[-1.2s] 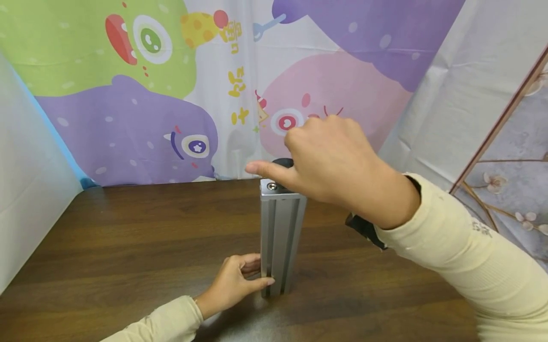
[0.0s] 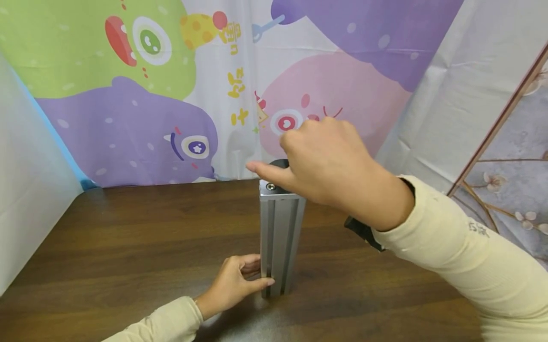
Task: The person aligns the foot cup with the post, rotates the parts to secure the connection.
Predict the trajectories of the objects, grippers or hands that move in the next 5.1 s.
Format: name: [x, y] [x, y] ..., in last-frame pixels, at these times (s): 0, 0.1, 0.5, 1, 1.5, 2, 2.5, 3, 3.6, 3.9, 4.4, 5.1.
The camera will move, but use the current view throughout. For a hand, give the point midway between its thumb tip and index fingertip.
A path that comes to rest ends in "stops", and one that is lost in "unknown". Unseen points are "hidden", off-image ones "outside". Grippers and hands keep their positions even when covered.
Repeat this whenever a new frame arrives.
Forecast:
black foot cup: [282, 166] [282, 166] [284, 177] [285, 174] [280, 166] [283, 168] [285, 176] [282, 167] [284, 167] [284, 175] [282, 167] [284, 173]

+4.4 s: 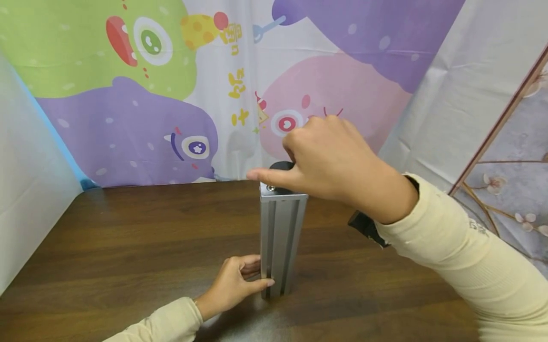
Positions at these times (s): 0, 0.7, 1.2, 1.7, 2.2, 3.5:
silver aluminum post: [281, 239] [281, 240] [281, 239] [282, 237] [302, 223] [278, 237]
black foot cup: [283, 168] [285, 174] [284, 173] [287, 169] [334, 150] [349, 223]
left hand: [270, 266] [269, 266] [270, 267] [269, 265] [263, 265] [213, 237]
right hand: [277, 175] [274, 176] [274, 181] [276, 176] [320, 153] [346, 212]

